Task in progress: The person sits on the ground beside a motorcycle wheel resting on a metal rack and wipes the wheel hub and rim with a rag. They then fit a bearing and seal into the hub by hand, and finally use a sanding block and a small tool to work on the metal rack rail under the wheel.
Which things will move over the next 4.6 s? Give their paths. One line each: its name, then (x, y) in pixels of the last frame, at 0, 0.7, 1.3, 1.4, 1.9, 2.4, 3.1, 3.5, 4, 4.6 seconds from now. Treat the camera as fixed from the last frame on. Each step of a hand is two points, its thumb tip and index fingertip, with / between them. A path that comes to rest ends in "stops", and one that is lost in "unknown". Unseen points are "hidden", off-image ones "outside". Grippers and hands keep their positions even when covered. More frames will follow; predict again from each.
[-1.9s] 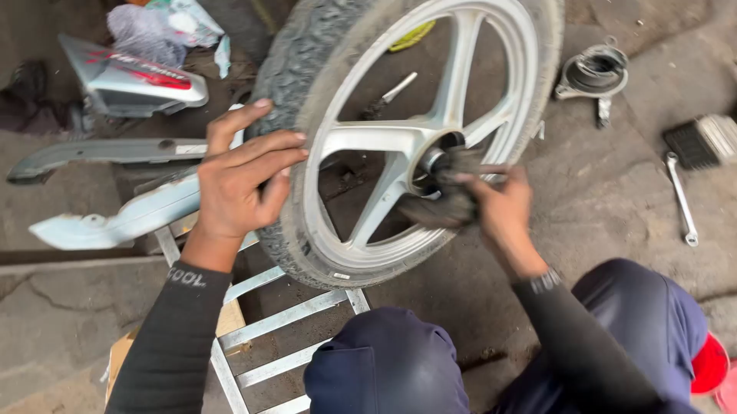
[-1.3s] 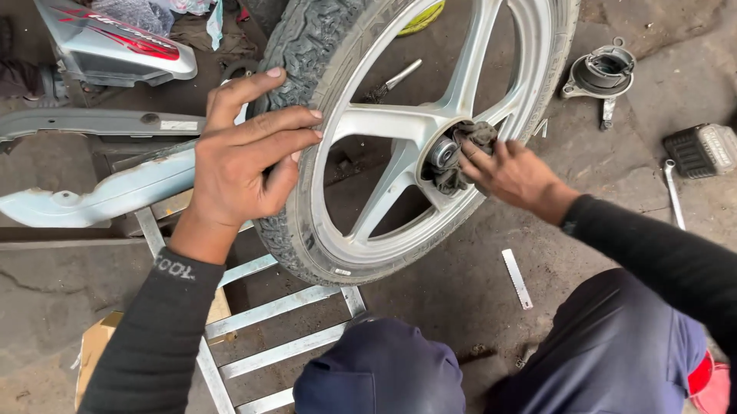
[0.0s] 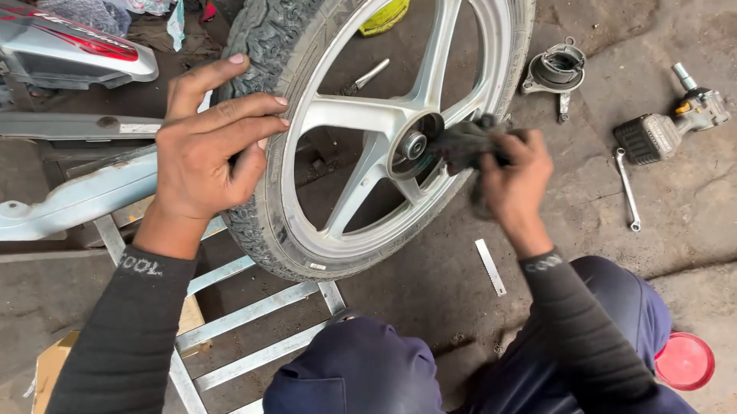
motorcycle wheel with silver five-spoke rim: (389, 115) (387, 107) (378, 129) (382, 134) (399, 125) (386, 117) (360, 135) (393, 117) (398, 135) (351, 160)
dirty grey-brown rag: (474, 152) (429, 165) (425, 172) (416, 191) (456, 114) (466, 183) (432, 185) (392, 184) (418, 187) (388, 173)
left hand: (260, 140)/(280, 127) (262, 157)/(288, 139) (258, 165)/(277, 151) (265, 162)/(285, 148) (269, 156)/(290, 144) (260, 145)/(279, 132) (242, 160)/(262, 149) (249, 154)/(272, 139) (263, 156)/(283, 143) (227, 172)/(247, 150)
right hand: (489, 153)/(494, 134) (456, 151)/(424, 119) (442, 176)/(434, 144) (434, 200)/(429, 161) (476, 122)/(470, 133) (499, 159)/(494, 155) (438, 185)/(419, 163) (414, 153)/(409, 143) (412, 157)/(424, 125) (397, 198)/(395, 188)

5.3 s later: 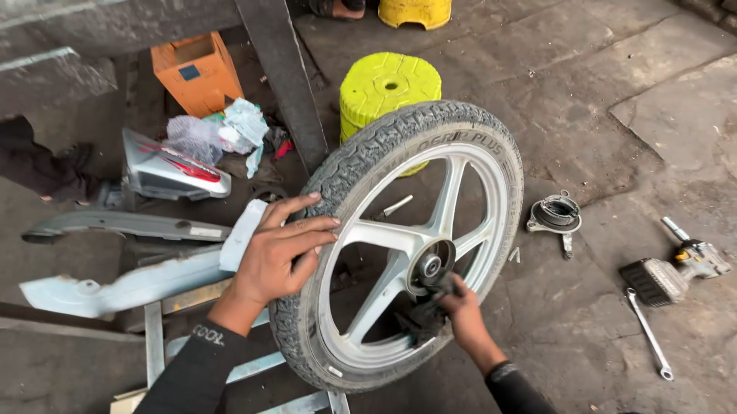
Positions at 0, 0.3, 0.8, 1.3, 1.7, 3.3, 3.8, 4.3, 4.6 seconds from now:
motorcycle wheel with silver five-spoke rim: (403, 246) (396, 249) (407, 255) (407, 256) (404, 258) hidden hidden (469, 253) (436, 235)
dirty grey-brown rag: (424, 313) (421, 315) (416, 305) (428, 307) (429, 298) (486, 286) stops
small dark piece of sandpaper: hidden hidden hidden hidden hidden (573, 283) outside outside outside
right hand: (443, 297)/(444, 272) (455, 306)/(432, 267) (428, 287)/(422, 284) (449, 303)/(443, 273) (425, 315)/(423, 279) (574, 290)/(571, 282) outside outside outside

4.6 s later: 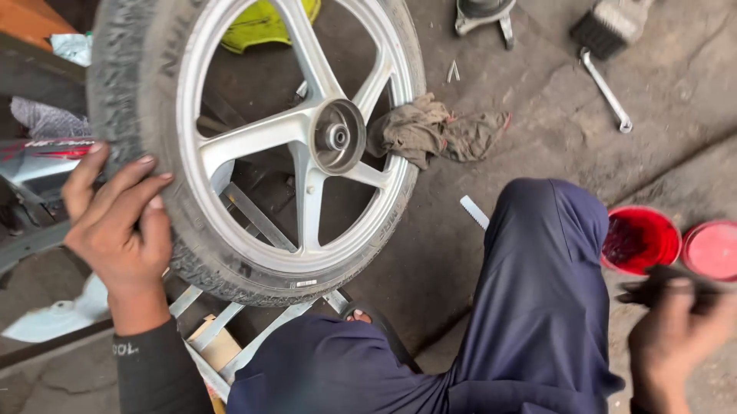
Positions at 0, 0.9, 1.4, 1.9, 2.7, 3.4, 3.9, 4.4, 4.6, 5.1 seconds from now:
motorcycle wheel with silver five-spoke rim: (276, 127) (230, 173) (215, 179) (204, 200) (216, 192) (216, 181) (213, 182) (230, 178) (231, 169) (242, 168)
small dark piece of sandpaper: (662, 287) (380, 154) (361, 176) (348, 188) (353, 188) (361, 152) (361, 165) (366, 143) (360, 182) (368, 176)
left hand: (154, 198)/(164, 175) (144, 223)/(149, 198) (142, 223)/(150, 208) (146, 237)/(156, 224) (147, 234)/(155, 221) (146, 223)/(156, 211) (147, 226)/(157, 216) (163, 228)/(172, 219) (163, 224)/(173, 214) (164, 217)/(175, 205)
right hand: (671, 279)/(665, 283) (390, 175)/(370, 160) (373, 193)/(354, 170) (368, 207)/(341, 182) (362, 206)/(350, 177) (395, 171)/(352, 161) (386, 187)/(353, 165) (412, 183)/(369, 160) (376, 223)/(357, 188) (387, 197)/(353, 168)

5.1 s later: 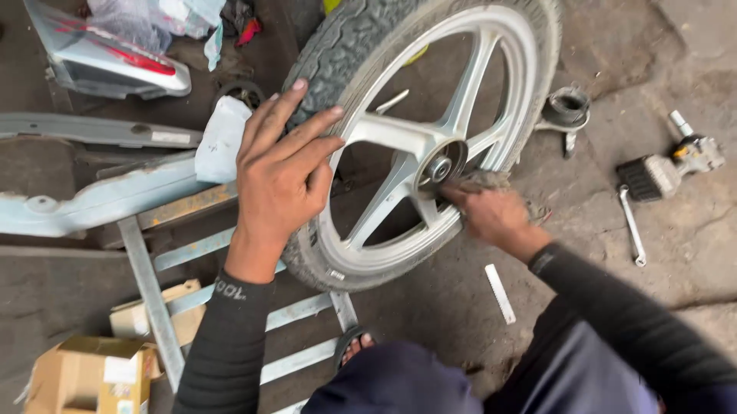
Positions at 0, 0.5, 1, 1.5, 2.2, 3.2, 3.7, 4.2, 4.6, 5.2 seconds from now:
motorcycle wheel with silver five-spoke rim: (421, 138) (419, 137) (405, 156) (402, 158) (378, 119) (427, 167) (416, 168) (433, 152) (417, 142) (408, 157)
dirty grey-brown rag: (502, 191) (502, 191) (502, 191) (502, 191) (538, 211) outside outside (189, 343) (240, 357) (240, 357)
small dark piece of sandpaper: (447, 187) (458, 167) (427, 190) (425, 195) hidden (447, 207) (436, 213) (449, 207) (445, 190) (445, 184)
left hand: (319, 148)/(334, 142) (315, 152)/(331, 142) (307, 155)/(325, 148) (307, 158)/(324, 150) (482, 203)/(481, 196) (561, 26)/(546, 20) outside (175, 301)/(172, 301) (274, 297)/(240, 284) (377, 279)/(290, 253)
right hand: (456, 213)/(435, 175) (471, 202)/(447, 170) (427, 218)/(424, 188) (426, 218)/(422, 189) (411, 205)/(418, 180) (450, 224)/(441, 202) (439, 226)/(429, 207) (449, 220)/(441, 201) (449, 210)/(441, 189) (442, 205)/(439, 188)

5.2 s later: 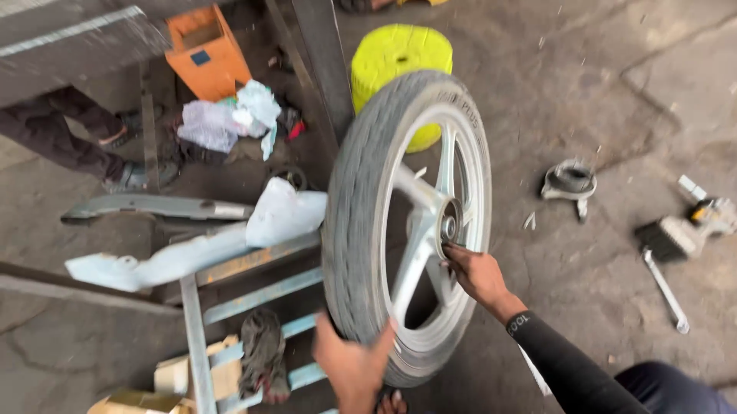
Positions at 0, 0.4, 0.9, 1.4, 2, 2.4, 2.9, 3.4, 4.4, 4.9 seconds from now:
motorcycle wheel with silver five-spoke rim: (411, 224) (411, 242) (400, 240) (379, 245) (371, 251) (376, 247) (388, 237) (382, 243) (379, 250) (394, 234)
small dark piece of sandpaper: (448, 247) (432, 275) (441, 242) (432, 272) (435, 256) (432, 252) (433, 272) (422, 284) (421, 285) (427, 261)
left hand: (390, 321)/(320, 302) (366, 239)/(322, 215) (363, 248)/(317, 223) (352, 242)/(302, 220) (347, 244)/(296, 221) (345, 244)/(297, 228) (345, 237)/(305, 214) (346, 243)/(301, 225) (348, 250)/(297, 224) (389, 385)/(324, 379)
right hand: (447, 265)/(443, 251) (453, 285)/(435, 266) (470, 268)/(432, 258) (449, 299)/(422, 278) (470, 281)/(425, 265) (467, 269)/(418, 262) (467, 283)/(431, 263) (454, 287)/(422, 274) (446, 286)/(421, 270) (431, 281)/(426, 265)

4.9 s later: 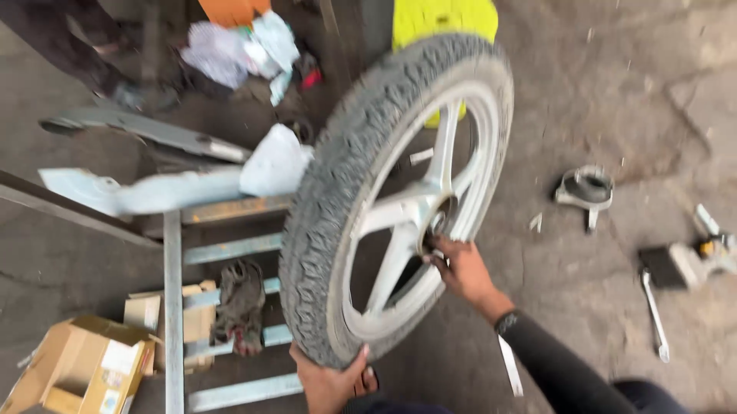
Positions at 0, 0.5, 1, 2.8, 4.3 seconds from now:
motorcycle wheel with silver five-spoke rim: (401, 207) (400, 198) (383, 200) (339, 223) (417, 199)
small dark piece of sandpaper: (431, 241) (425, 239) (441, 217) (428, 240) (450, 234)
left hand: (367, 356)/(301, 338) (353, 251)/(293, 181) (344, 249)/(289, 175) outside/(306, 394) (366, 236)/(326, 173)
right hand: (431, 263)/(429, 246) (437, 263)/(421, 239) (467, 250)/(432, 229) (448, 260)/(421, 242) (472, 254)/(439, 233)

